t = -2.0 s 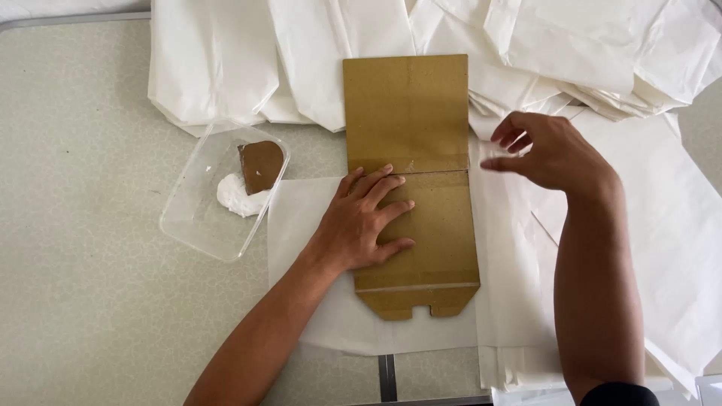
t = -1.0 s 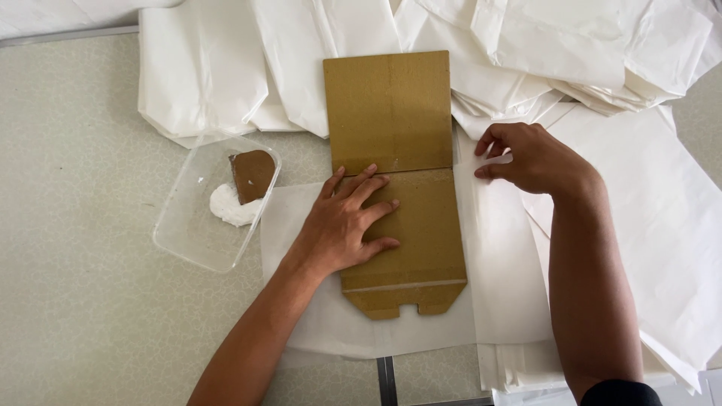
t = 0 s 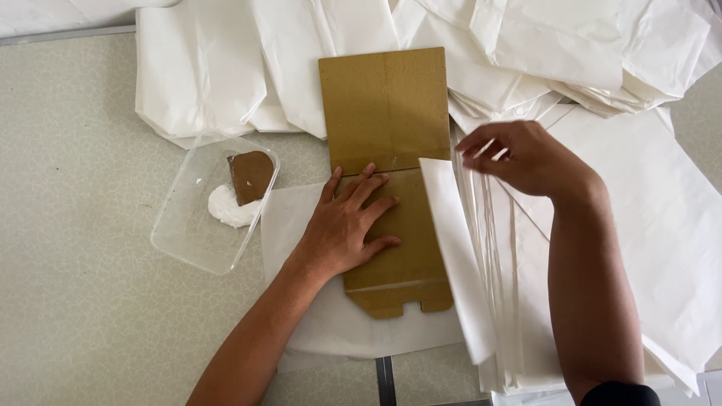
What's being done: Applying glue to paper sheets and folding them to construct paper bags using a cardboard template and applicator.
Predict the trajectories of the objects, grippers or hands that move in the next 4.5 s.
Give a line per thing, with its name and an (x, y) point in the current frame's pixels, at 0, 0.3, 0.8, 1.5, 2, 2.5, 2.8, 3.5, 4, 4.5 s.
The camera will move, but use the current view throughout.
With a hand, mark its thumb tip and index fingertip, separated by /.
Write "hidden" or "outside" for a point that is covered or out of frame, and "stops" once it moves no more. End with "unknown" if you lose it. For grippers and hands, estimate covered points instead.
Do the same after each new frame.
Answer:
white paper sheet: (463, 257) (449, 259) (443, 257) stops
left hand: (401, 242)/(396, 203) (403, 238)/(394, 198) (395, 226)/(396, 198) (390, 245)/(375, 169) (395, 233)/(384, 176) (395, 314)/(410, 262) (398, 313)/(406, 263) (400, 299)/(399, 268) (398, 242)/(401, 230) (403, 229)/(398, 226)
right hand: (467, 165)/(460, 154) (444, 215)/(440, 169) (391, 243)/(425, 191) (443, 208)/(431, 185) (414, 231)/(429, 180) (414, 229)/(430, 180) (409, 230)/(430, 183) (408, 232)/(418, 186) (405, 241)/(408, 192) (386, 170)/(407, 138)

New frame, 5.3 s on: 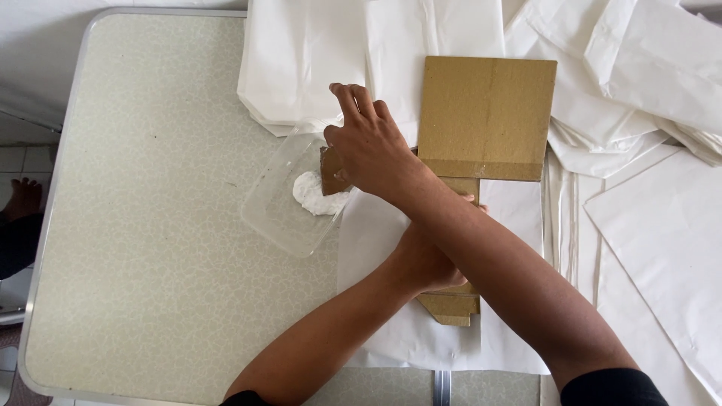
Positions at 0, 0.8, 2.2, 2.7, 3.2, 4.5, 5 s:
small brown cardboard glue applicator: (334, 170) (316, 166) (509, 171) (510, 173) (497, 179) (509, 170) (504, 205)
right hand: (343, 172)/(332, 144) (331, 160)/(322, 155) (539, 179)/(539, 175) (539, 180)/(539, 176) (515, 181)/(521, 176) (531, 184)/(527, 188) (521, 212)/(518, 220)

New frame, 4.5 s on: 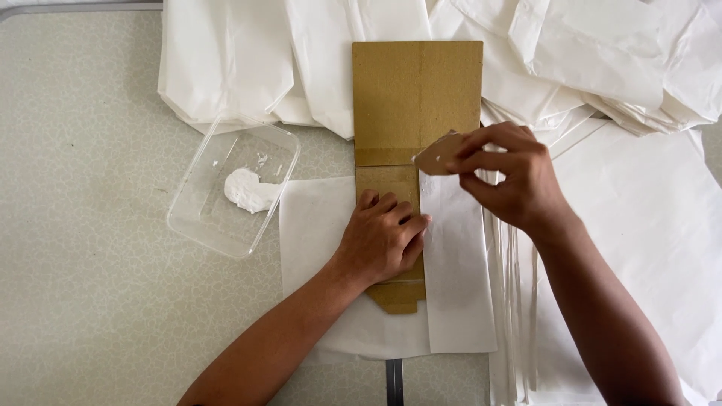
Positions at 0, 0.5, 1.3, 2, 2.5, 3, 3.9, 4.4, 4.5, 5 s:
small brown cardboard glue applicator: (440, 156) (439, 191) (443, 184) (438, 186) (438, 200) (450, 200) (449, 195) (449, 191) (451, 187) (446, 199)
left hand: (421, 229)/(424, 225) (424, 230)/(423, 227) (426, 234)/(422, 237) (439, 258)/(422, 251) (438, 260)/(421, 255) (434, 273)/(410, 264) stops
right hand: (462, 168)/(458, 172) (455, 196)/(451, 205) (459, 178)/(461, 190) (451, 181)/(459, 194) (448, 193)/(456, 206) (460, 194)/(468, 211) (460, 204)/(463, 193) (462, 185)/(462, 184) (464, 181)/(465, 180) (455, 194)/(458, 196)

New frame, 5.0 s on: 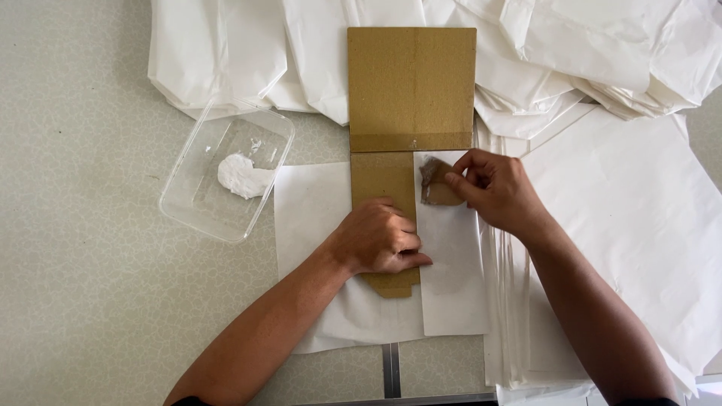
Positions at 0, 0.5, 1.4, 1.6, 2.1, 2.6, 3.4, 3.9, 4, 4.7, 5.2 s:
small brown cardboard glue applicator: (441, 183) (429, 186) (435, 193) (430, 202) (438, 209) (426, 181) (228, 173) (359, 125) (404, 148) (433, 205) (460, 196)
left hand: (432, 259)/(405, 252) (431, 260)/(408, 253) (429, 262)/(409, 252) (430, 263)/(409, 252) (430, 265)/(408, 255) (433, 269)/(406, 256) (433, 256)/(413, 250) (436, 264)/(406, 253) (437, 263)/(404, 256) (403, 195)/(401, 194) (397, 196)/(400, 161)
right hand: (450, 178)/(453, 180) (439, 180)/(439, 182) (451, 192)/(453, 192) (453, 196)/(452, 207) (454, 206)/(457, 208) (444, 176)/(444, 182) (250, 149)/(253, 169) (380, 133)/(384, 117) (418, 151)/(427, 143) (449, 208)/(455, 216) (473, 195)/(480, 203)

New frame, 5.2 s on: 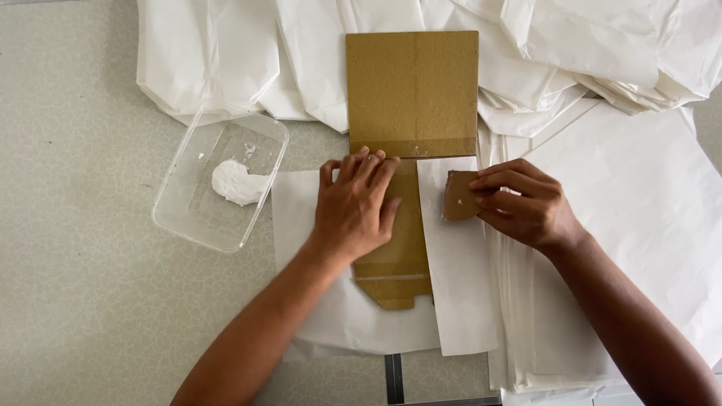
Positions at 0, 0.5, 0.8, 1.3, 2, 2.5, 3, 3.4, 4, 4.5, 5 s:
small brown cardboard glue applicator: (460, 196) (427, 224) (459, 179) (452, 218) (457, 182) (451, 181) (438, 206) (433, 181) (428, 175) (448, 200) (438, 187)
left hand: (395, 197)/(397, 161) (392, 221)/(389, 169) (391, 220)/(389, 170) (394, 219)/(389, 171) (396, 223)/(394, 170) (442, 301)/(422, 282) (441, 299)/(421, 280) stops
right hand: (473, 195)/(481, 204) (438, 220)/(448, 229) (469, 186)/(478, 192) (464, 216)/(458, 225) (458, 187)/(465, 178) (454, 188)/(457, 185) (450, 209)/(447, 214) (445, 180)/(446, 191) (442, 176)/(440, 183) (451, 199)/(453, 181) (449, 192)/(455, 193)

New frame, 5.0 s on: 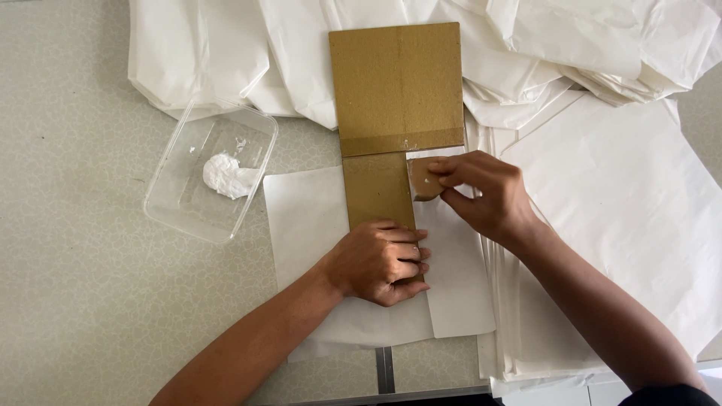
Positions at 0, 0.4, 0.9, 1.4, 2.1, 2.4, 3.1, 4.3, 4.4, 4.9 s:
small brown cardboard glue applicator: (426, 178) (426, 203) (432, 193) (424, 185) (429, 177) (422, 181) (432, 163) (414, 201) (405, 184) (212, 157)
right hand: (438, 182)/(443, 184) (440, 203)/(444, 212) (442, 201)/(439, 209) (433, 195)/(432, 205) (436, 178)/(433, 176) (428, 186)/(426, 195) (433, 181)/(426, 185) (435, 196)/(422, 203) (429, 181)/(415, 180) (232, 148)/(237, 166)

